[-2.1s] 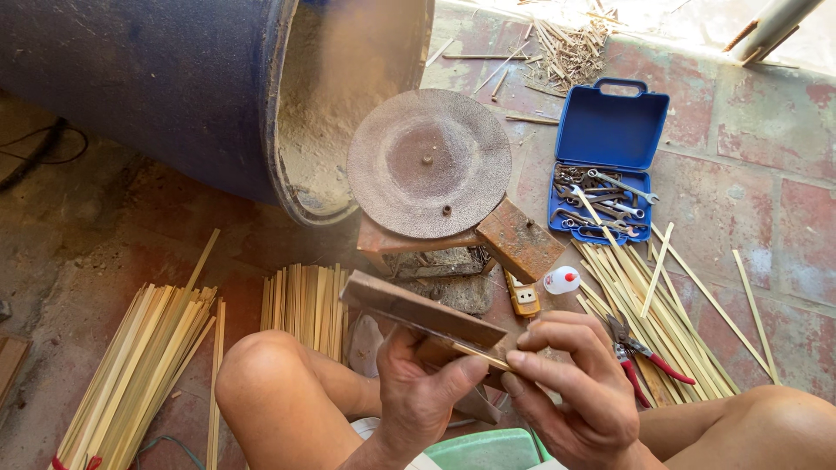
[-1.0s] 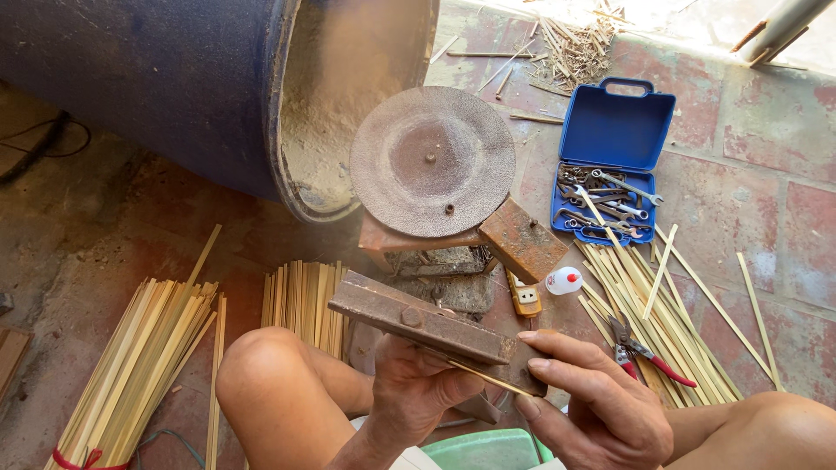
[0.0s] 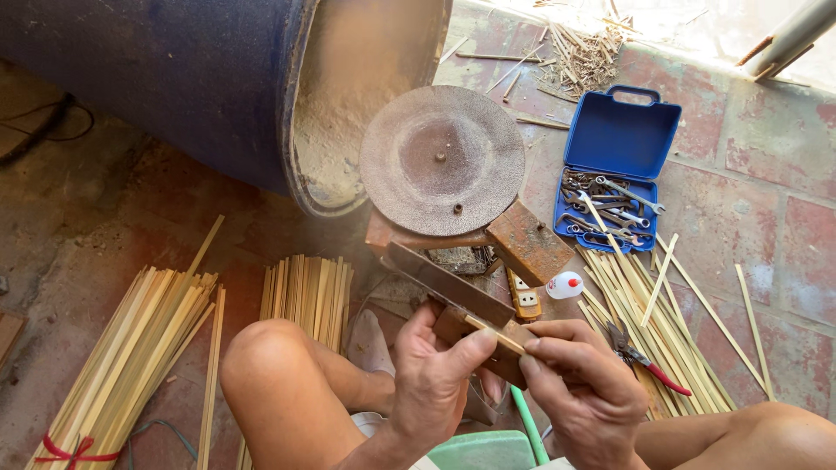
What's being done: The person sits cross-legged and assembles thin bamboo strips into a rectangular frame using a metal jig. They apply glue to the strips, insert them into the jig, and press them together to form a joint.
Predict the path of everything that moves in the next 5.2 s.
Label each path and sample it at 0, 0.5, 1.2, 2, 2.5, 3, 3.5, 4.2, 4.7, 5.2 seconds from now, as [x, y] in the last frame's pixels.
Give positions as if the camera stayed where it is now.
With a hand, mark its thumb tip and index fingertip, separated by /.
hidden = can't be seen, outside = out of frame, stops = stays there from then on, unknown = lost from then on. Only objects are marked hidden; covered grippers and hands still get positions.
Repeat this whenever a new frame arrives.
rusty metal jig: [457, 303] [466, 297] [452, 331] [432, 325] [424, 318] [446, 311] [443, 307] [419, 305] [437, 301] [436, 310]
short bamboo strip: [496, 337] [497, 333] [483, 385] [478, 384] [477, 380] [469, 358] [480, 350] [450, 339] [467, 337] [463, 352]
left hand: [484, 331]/[488, 308] [497, 337]/[490, 298] [494, 399]/[479, 330] [476, 390]/[465, 333] [477, 384]/[464, 327] [463, 365]/[460, 297] [478, 356]/[467, 302] [444, 345]/[438, 298] [463, 343]/[457, 301] [455, 354]/[450, 306]
right hand: [529, 361]/[533, 347] [529, 362]/[529, 345] [515, 422]/[519, 399] [539, 423]/[538, 373] [542, 406]/[534, 371] [574, 375]/[566, 344] [526, 389]/[547, 370] [549, 326]/[561, 320] [536, 281]/[586, 267] [535, 275]/[580, 261]

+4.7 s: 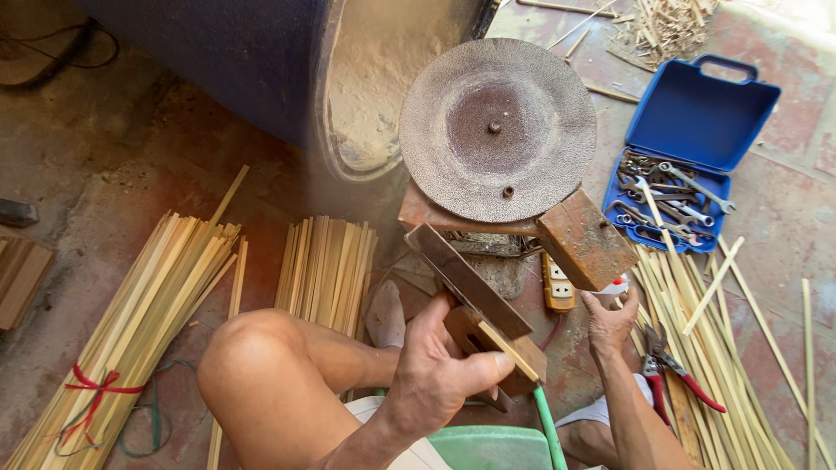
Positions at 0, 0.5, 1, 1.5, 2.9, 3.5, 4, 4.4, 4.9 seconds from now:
rusty metal jig: [478, 303] [474, 312] [481, 285] [502, 285] [495, 312] [471, 292] [474, 298] [477, 299] [445, 307]
short bamboo strip: [508, 350] [502, 364] [502, 323] [520, 341] [507, 359] [497, 326] [500, 330] [506, 333] [464, 328]
white glue bottle with red cap: [611, 286] [616, 283] [650, 252] [669, 340] [600, 395] [582, 403] [578, 414] [586, 421] [618, 345]
left hand: [504, 358]/[500, 305] [493, 368]/[490, 307] [500, 329]/[495, 295] [520, 347]/[513, 307] [507, 367]/[488, 337] [493, 329]/[480, 304] [497, 333]/[479, 310] [505, 337]/[491, 313] [467, 333]/[452, 310]
right hand: [579, 275]/[637, 265] [578, 267]/[631, 257] [622, 249]/[659, 231] [654, 367]/[699, 289] [586, 438]/[596, 350] [563, 448]/[577, 364] [556, 454]/[578, 391] [564, 452]/[591, 400] [610, 370]/[621, 315]

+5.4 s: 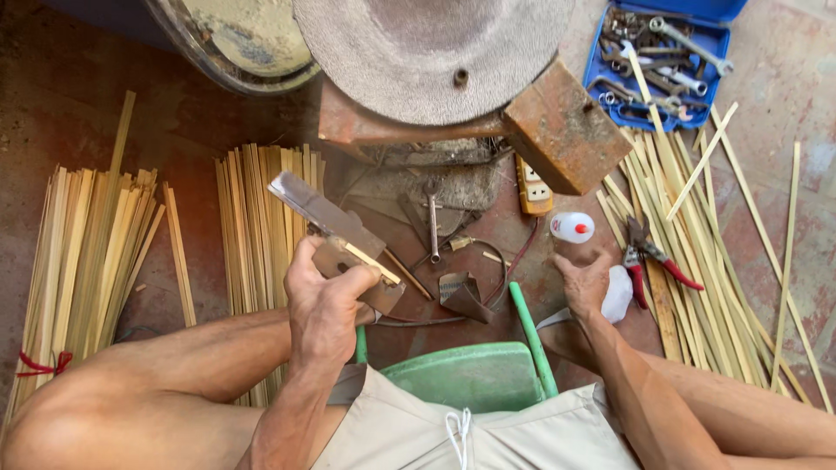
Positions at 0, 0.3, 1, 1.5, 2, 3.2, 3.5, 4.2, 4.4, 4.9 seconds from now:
rusty metal jig: [340, 240] [347, 224] [365, 216] [391, 268] [390, 302] [391, 335] [391, 352] [397, 398] [393, 315] [412, 349]
short bamboo strip: [372, 262] [383, 261] [420, 257] [440, 280] [461, 303] hidden hidden hidden [476, 300] hidden
piece of sandpaper: [464, 296] [453, 293] hidden hidden hidden hidden hidden [481, 0] outside outside
left hand: [371, 272]/[352, 247] [379, 269]/[357, 234] [425, 266]/[394, 228] [462, 295]/[440, 264] [464, 312]/[451, 276] [486, 322]/[479, 290] [481, 336]/[486, 304] [492, 362]/[481, 346] [482, 309]/[473, 293] [495, 326]/[504, 308]
right hand: [549, 245]/[584, 234] [460, 317]/[477, 299] [487, 316]/[464, 253] [497, 325]/[484, 259] [508, 328]/[505, 265] [513, 329]/[511, 253] [512, 343]/[518, 267] [485, 102]/[493, 32] [509, 204]/[523, 144] [527, 405]/[509, 323]

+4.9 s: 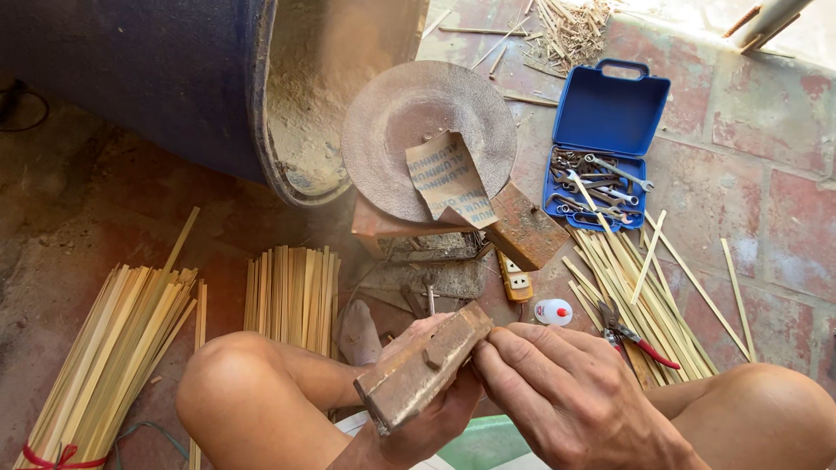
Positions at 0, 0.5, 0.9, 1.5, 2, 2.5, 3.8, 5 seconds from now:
rusty metal jig: [425, 366] [429, 372] [427, 375] [364, 375] [319, 296] [312, 325] [433, 302] [453, 333]
short bamboo strip: hidden hidden hidden [441, 359] [375, 319] [381, 352] hidden hidden
piece of sandpaper: [449, 179] [449, 179] [449, 179] [449, 179] [385, 175] [378, 167] [511, 323] [522, 331]
left hand: [480, 358]/[483, 337] [482, 363]/[483, 337] [480, 364]/[480, 343] [448, 359]/[420, 332] [371, 331]/[337, 282] [380, 362]/[341, 310] [467, 335]/[446, 310] [471, 345]/[458, 327]
right hand: [501, 395]/[484, 334] [501, 402]/[488, 348] [499, 406]/[482, 344] [470, 264]/[462, 208] [416, 222]/[407, 181] [394, 215]/[393, 185] [479, 368]/[472, 326] [488, 370]/[477, 332]

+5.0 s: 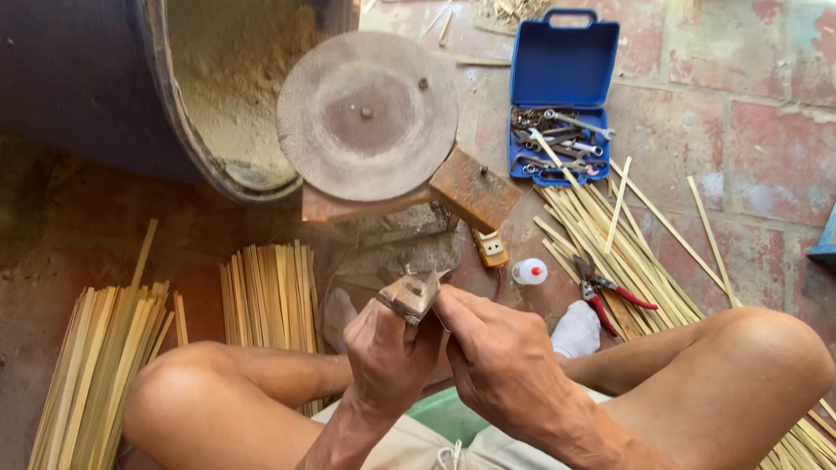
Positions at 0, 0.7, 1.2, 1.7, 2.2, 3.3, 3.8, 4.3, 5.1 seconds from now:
rusty metal jig: [411, 298] [417, 352] [404, 344] [414, 361] [353, 377] [402, 272] [417, 271] [413, 279] [329, 258]
short bamboo strip: hidden hidden hidden hidden [419, 344] [438, 306] [448, 292] [448, 305] [375, 284]
piece of sandpaper: [441, 275] [453, 278] [458, 280] [463, 281] [436, 138] [326, 54] stops
left hand: [432, 307]/[414, 291] [442, 334]/[417, 315] [438, 337]/[413, 315] [441, 350]/[416, 331] [425, 342]/[411, 323] [405, 300]/[423, 272] [417, 296]/[429, 282] [415, 299]/[428, 292] [339, 280]/[348, 278]
right hand: [452, 329]/[435, 294] [449, 340]/[437, 298] [445, 340]/[430, 285] [447, 336]/[439, 304] [442, 202]/[431, 158] [459, 317]/[454, 273] [478, 307]/[463, 289] [474, 324]/[460, 298] [434, 280]/[418, 234]

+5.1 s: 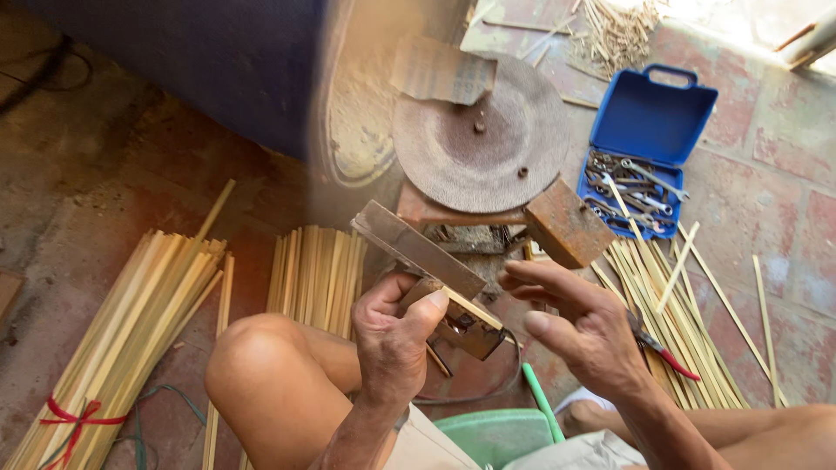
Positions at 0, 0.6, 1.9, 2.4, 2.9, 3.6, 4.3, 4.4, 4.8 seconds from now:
rusty metal jig: [431, 272] [491, 313] [547, 304] [537, 316] [532, 327] [557, 338] [567, 347] [567, 348] [565, 354]
short bamboo strip: [472, 308] [519, 350] [538, 355] [518, 359] [502, 368] [522, 371] [529, 376] stops
left hand: [438, 296]/[444, 295] [506, 357]/[512, 335] [538, 371]/[529, 342] [517, 354]/[525, 327] [502, 356]/[517, 336] [527, 373]/[527, 346] [531, 381]/[526, 357] [532, 381]/[527, 357] [525, 386]/[525, 371]
right hand: [527, 316]/[513, 266] [522, 368]/[514, 331] [546, 342]/[530, 322] [551, 350]/[544, 328] [530, 376]/[552, 344] [534, 374]/[538, 346] [539, 387]/[549, 352] [541, 386]/[549, 353] [597, 371]/[591, 358]

